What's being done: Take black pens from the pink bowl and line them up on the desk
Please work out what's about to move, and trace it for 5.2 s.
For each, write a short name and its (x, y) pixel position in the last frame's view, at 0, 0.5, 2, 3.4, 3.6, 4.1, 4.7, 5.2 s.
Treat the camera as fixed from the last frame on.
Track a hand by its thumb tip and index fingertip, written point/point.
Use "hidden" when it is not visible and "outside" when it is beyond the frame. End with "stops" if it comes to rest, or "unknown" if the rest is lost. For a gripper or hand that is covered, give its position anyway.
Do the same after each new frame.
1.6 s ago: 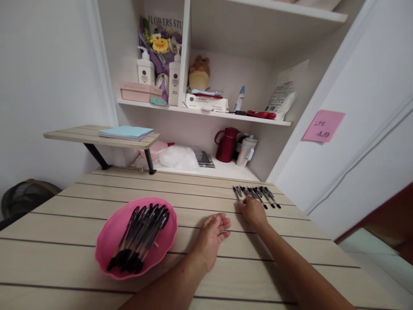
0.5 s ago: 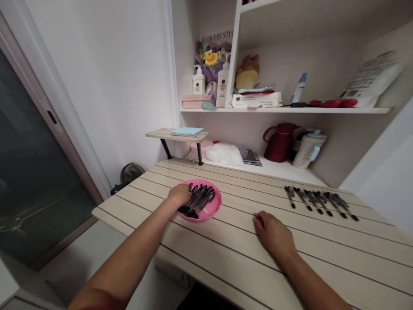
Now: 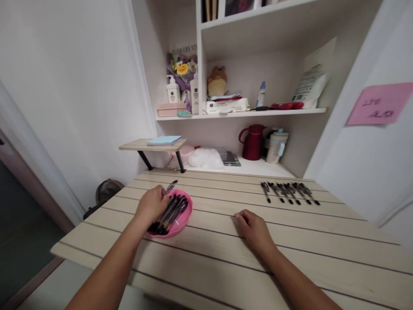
black pen: (166, 192) (250, 234) (243, 227) stops
clear and black pen cap: (172, 185) (253, 218) (256, 206) (254, 185) stops
left hand: (170, 198)/(168, 199) (260, 227)/(256, 230) (245, 214)/(250, 219) (246, 213)/(252, 219) (246, 211)/(252, 219) (247, 210)/(245, 215) (245, 209)/(250, 218) (245, 211)/(250, 218)
right hand: (236, 214)/(238, 223) (256, 203)/(249, 213) (254, 209)/(252, 209) (267, 191)/(270, 194) (267, 197)/(270, 204) (242, 197)/(243, 208) (245, 198)/(245, 207) (249, 198)/(245, 206)

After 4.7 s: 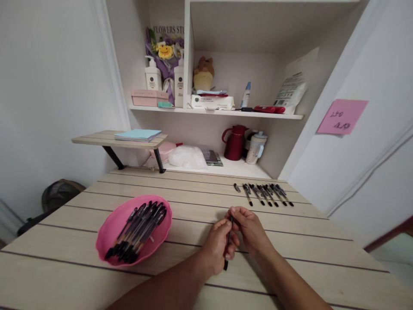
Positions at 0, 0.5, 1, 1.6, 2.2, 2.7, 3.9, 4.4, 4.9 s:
black pen: (228, 242) (229, 241) (229, 241) (230, 241) (229, 240) (229, 239) (236, 195) stops
left hand: (232, 220)/(235, 229) (232, 222)/(235, 229) (232, 221)/(235, 229) (235, 223)/(237, 231) (234, 223)/(238, 232) (233, 223)/(238, 231) (211, 209)/(220, 208) (212, 209)/(222, 209) (213, 209)/(224, 211)
right hand: (231, 208)/(230, 217) (236, 208)/(230, 215) (235, 210)/(230, 215) (249, 201)/(247, 200) (244, 197)/(244, 198) (241, 194)/(244, 197) (243, 201)/(241, 204) stops

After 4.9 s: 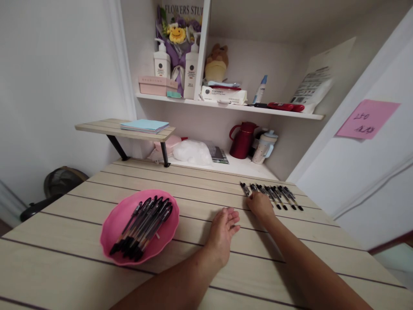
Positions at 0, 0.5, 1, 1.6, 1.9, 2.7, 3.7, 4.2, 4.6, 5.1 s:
black pen: hidden hidden hidden hidden hidden hidden hidden hidden (161, 223) (234, 236)
clear and black pen cap: hidden hidden hidden hidden hidden hidden hidden hidden (175, 194) (243, 212)
left hand: (223, 209)/(233, 211) (225, 210)/(234, 211) (224, 210)/(234, 211) (225, 210)/(234, 211) (226, 210)/(234, 212) (231, 213)/(237, 212) (147, 221)/(144, 218) (134, 214)/(134, 214) (173, 208)/(171, 208) (247, 221)/(241, 224)
right hand: (251, 200)/(250, 201) (252, 201)/(253, 202) (257, 198)/(256, 201) (256, 195)/(254, 197) (254, 195)/(253, 196) (261, 216)/(261, 221) (237, 241)/(237, 245) (236, 240)/(238, 245) (236, 239)/(238, 247) (236, 203)/(230, 214)

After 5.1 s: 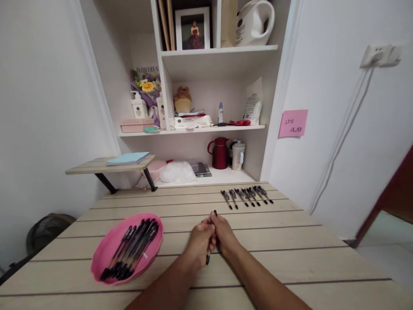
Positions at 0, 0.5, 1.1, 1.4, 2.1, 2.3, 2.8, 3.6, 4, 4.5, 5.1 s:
clear and black pen cap: (215, 215) (218, 212) (211, 210) (225, 203) (221, 190) (217, 192) (218, 194) stops
right hand: (210, 210)/(208, 221) (215, 208)/(213, 220) (208, 214)/(211, 224) (222, 207)/(222, 210) (223, 196)/(224, 194) (221, 196)/(221, 194) (222, 192)/(222, 194) (210, 210)/(213, 220) (212, 210)/(210, 221) (212, 213)/(213, 222) (212, 215)/(214, 223)

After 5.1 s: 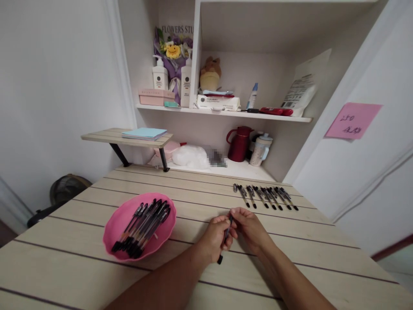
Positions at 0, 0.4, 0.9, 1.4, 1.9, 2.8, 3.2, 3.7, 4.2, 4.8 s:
black pen: (225, 239) (226, 237) (225, 237) (226, 236) (226, 236) (217, 215) (232, 194) (235, 194) stops
left hand: (231, 221)/(234, 225) (232, 221)/(234, 226) (231, 221)/(234, 226) (230, 222)/(233, 226) (231, 221)/(235, 226) (212, 203)/(217, 204) (209, 202)/(217, 203) (212, 203)/(219, 204) (213, 203)/(219, 204) (211, 196)/(212, 200)
right hand: (232, 210)/(233, 219) (244, 203)/(247, 204) (240, 202)/(239, 201) (239, 195)/(237, 196) (237, 194)/(238, 194) (222, 229)/(228, 238) (237, 203)/(237, 205) (240, 202)/(240, 202) (240, 202)/(242, 204) (215, 231)/(216, 235)

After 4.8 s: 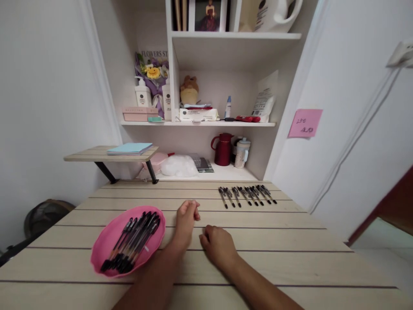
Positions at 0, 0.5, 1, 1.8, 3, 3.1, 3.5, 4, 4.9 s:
black pen: hidden hidden (122, 232) (217, 243) (217, 242) (218, 241) (219, 237) (220, 237) (221, 241)
left hand: (196, 201)/(198, 205) (128, 234)/(131, 234) (138, 222)/(133, 224) (226, 233)/(222, 232) (227, 233)/(224, 235) (226, 232)/(225, 241) (225, 236)/(226, 239) unknown
right hand: (204, 235)/(206, 239) (205, 236)/(206, 239) (204, 234)/(207, 240) (221, 211)/(218, 220) (222, 210)/(220, 220) (222, 210)/(218, 218) (223, 211)/(219, 223) (223, 209)/(220, 222) (230, 205)/(229, 215)

